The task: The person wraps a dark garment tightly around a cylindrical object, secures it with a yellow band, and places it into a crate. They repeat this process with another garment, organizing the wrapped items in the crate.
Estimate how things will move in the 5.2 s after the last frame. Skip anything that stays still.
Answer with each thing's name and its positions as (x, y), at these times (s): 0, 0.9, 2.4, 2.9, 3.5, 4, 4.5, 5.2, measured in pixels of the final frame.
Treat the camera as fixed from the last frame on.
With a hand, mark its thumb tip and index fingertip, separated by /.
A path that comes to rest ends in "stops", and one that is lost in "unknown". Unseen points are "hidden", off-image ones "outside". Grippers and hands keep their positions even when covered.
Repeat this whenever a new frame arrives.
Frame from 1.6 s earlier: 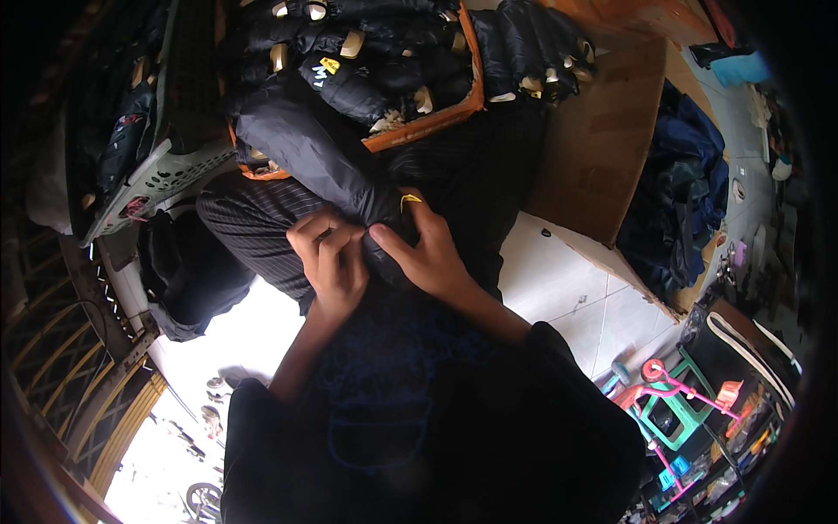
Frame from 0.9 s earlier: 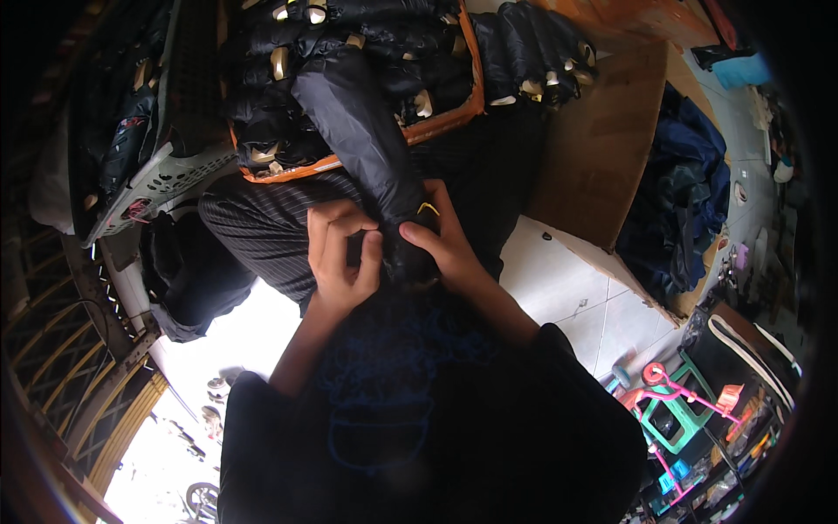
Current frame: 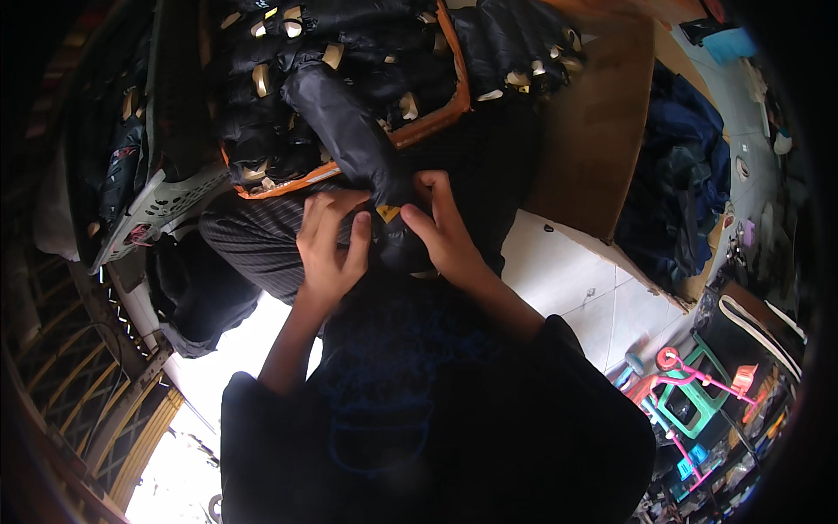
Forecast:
folded umbrella in black sleeve: (360, 157) (384, 181) (404, 190) (402, 183) (396, 202) (399, 202) (400, 207) (390, 197)
left hand: (369, 213)/(365, 201) (380, 216)/(381, 203) (394, 249)/(397, 236) (395, 238)/(397, 225) (399, 243)/(403, 237) (405, 247)/(407, 245) (407, 257)/(408, 256) (374, 252)/(370, 235)
right hand: (397, 211)/(414, 181) (397, 217)/(408, 183) (409, 252)/(429, 207) (404, 248)/(429, 197) (419, 238)/(423, 211) (417, 239)/(424, 217) (416, 248)/(417, 230) (408, 233)/(389, 219)

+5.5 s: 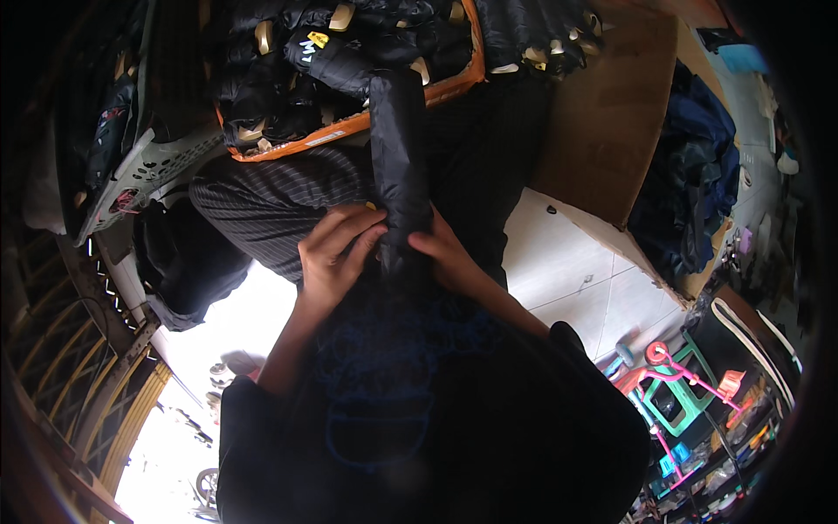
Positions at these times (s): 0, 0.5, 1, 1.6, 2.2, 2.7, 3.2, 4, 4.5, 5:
folded umbrella in black sleeve: (401, 173) (398, 170) (396, 172) (376, 172) (387, 178) (382, 172) (383, 173) (385, 171) (385, 166) (379, 169)
left hand: (379, 229)/(379, 214) (379, 229)/(382, 216) (380, 231)/(380, 227) (379, 239)/(382, 233) (378, 240)/(374, 230) (375, 235)/(376, 227) (378, 240)/(379, 221) (373, 229)/(376, 222) (370, 235)/(369, 223) (374, 244)/(370, 233)
right hand: (410, 235)/(396, 199) (390, 243)/(397, 193) (395, 234)/(398, 202) (394, 241)/(400, 205) (399, 235)/(387, 207) (390, 246)/(395, 204) (389, 248)/(394, 205) (389, 238)/(399, 200) (394, 241)/(398, 199) (391, 252)/(390, 206)

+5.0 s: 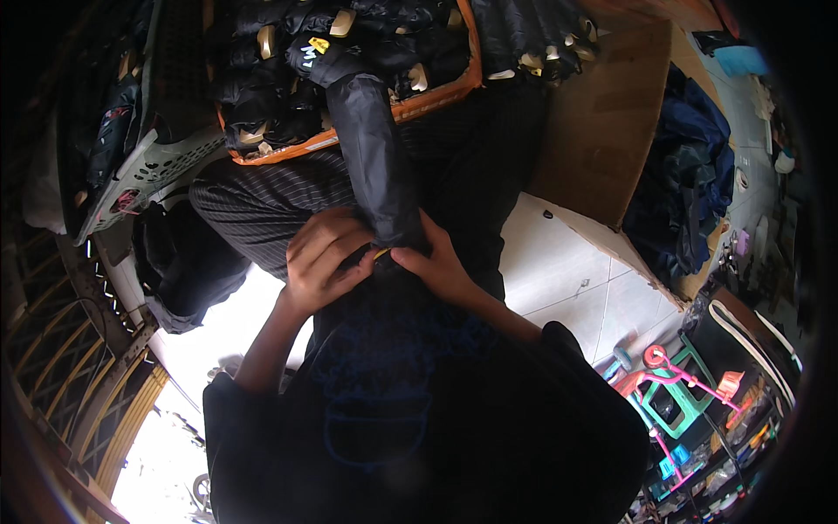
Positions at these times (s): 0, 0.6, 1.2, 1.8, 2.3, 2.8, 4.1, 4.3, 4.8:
folded umbrella in black sleeve: (378, 173) (389, 179) (384, 177) (386, 177) (378, 183) (384, 182) (380, 165) (379, 161) (417, 140)
left hand: (373, 247)/(369, 235) (381, 245)/(383, 243) (386, 244)/(386, 231) (376, 238)/(382, 230) (379, 252)/(380, 248) (387, 266)/(389, 252) (409, 193)/(419, 188) (412, 194)/(417, 181) (400, 206)/(392, 185)
right hand: (390, 254)/(389, 209) (395, 245)/(408, 207) (401, 240)/(408, 205) (399, 245)/(406, 208) (404, 246)/(405, 214) (407, 250)/(414, 225) (400, 245)/(395, 230) (406, 231)/(396, 215) (454, 194)/(396, 213)

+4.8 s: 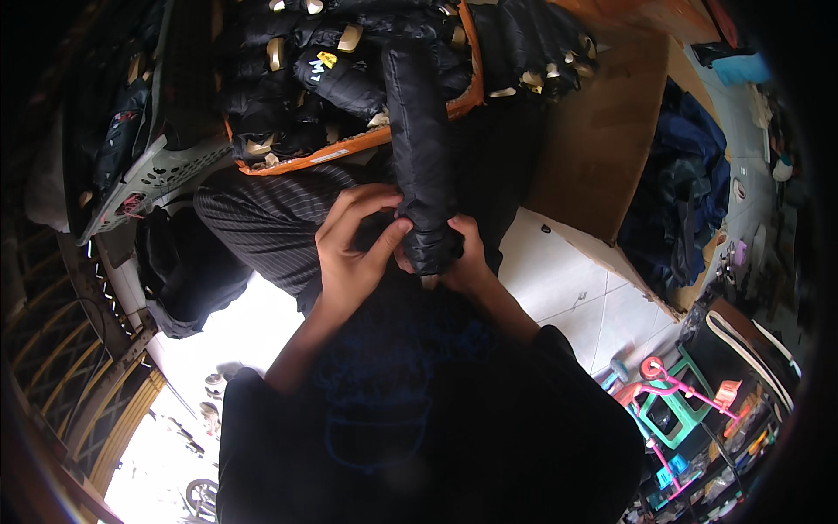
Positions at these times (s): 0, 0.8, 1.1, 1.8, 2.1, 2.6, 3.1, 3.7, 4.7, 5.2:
folded umbrella in black sleeve: (420, 157) (419, 161) (419, 149) (418, 135) (416, 130) (408, 135) (377, 150) (373, 140) (336, 151) (309, 141)
left hand: (403, 221)/(395, 201) (402, 226)/(402, 219) (402, 206)/(397, 178) (408, 201)/(397, 192) (401, 199)/(396, 196) (395, 205)/(388, 189) (386, 155)/(395, 138) (402, 166)/(389, 144) (371, 190)/(387, 138) (372, 180)/(363, 127)
right hand: (454, 209)/(398, 227) (441, 218)/(413, 204) (432, 211)/(412, 186) (425, 190)/(430, 174) (424, 190)/(435, 174) (416, 193)/(422, 171) (382, 212)/(388, 180) (386, 202)/(398, 168) (374, 230)/(382, 185) (369, 229)/(394, 165)

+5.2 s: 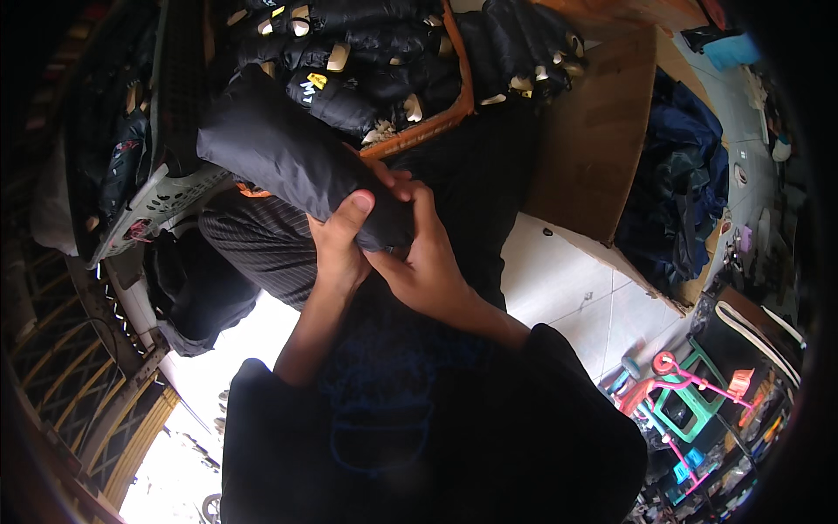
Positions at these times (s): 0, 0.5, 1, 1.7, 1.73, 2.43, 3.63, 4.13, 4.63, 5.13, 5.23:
folded umbrella in black sleeve: (304, 164) (293, 145) (335, 155) outside outside outside stops
sleeved black folded umbrella: hidden hidden hidden hidden hidden (521, 6) outside outside outside outside outside
left hand: (364, 201)/(355, 147) (354, 218)/(364, 139) (325, 206)/(321, 106) (414, 132)/(413, 113) (416, 132)/(414, 113) (420, 140)/(416, 114) (490, 66)/(479, 28) (480, 51)/(477, 21) (478, 48)/(479, 23) (485, 54)/(484, 26) (484, 55)/(481, 26)
right hand: (367, 245)/(388, 183) (387, 227)/(374, 213) (394, 217)/(394, 184) outside outside (476, 25)/(504, 16) outside (456, 8)/(461, 2) (463, 11)/(471, 5) outside outside

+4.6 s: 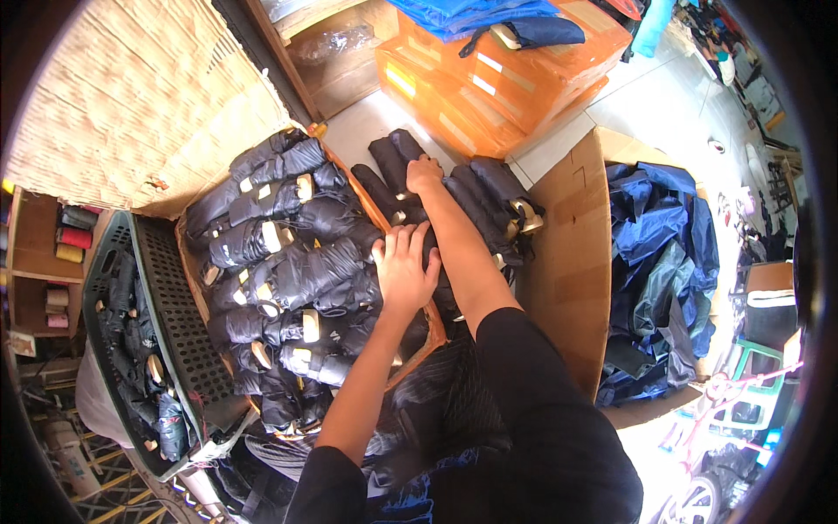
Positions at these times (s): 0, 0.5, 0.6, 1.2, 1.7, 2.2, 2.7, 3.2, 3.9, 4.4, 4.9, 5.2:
sleeved navy folded umbrella: (501, 186) (501, 186) (501, 186) (448, 176) (423, 139) stops
sleeved dark folded umbrella: hidden hidden hidden hidden (503, 187) (495, 174) (485, 199) (477, 193) (389, 158) (383, 163) (383, 162) (372, 158)
right hand: (411, 180)/(416, 166) (394, 182)/(397, 168) (395, 171)/(402, 158) (447, 189)/(465, 160) (423, 142)/(429, 128) (488, 190)/(506, 171) (373, 181)/(382, 162) (480, 212)/(498, 194) (394, 161)/(408, 158) (371, 208)/(380, 178) (402, 222)/(375, 167) (395, 210)/(365, 160)

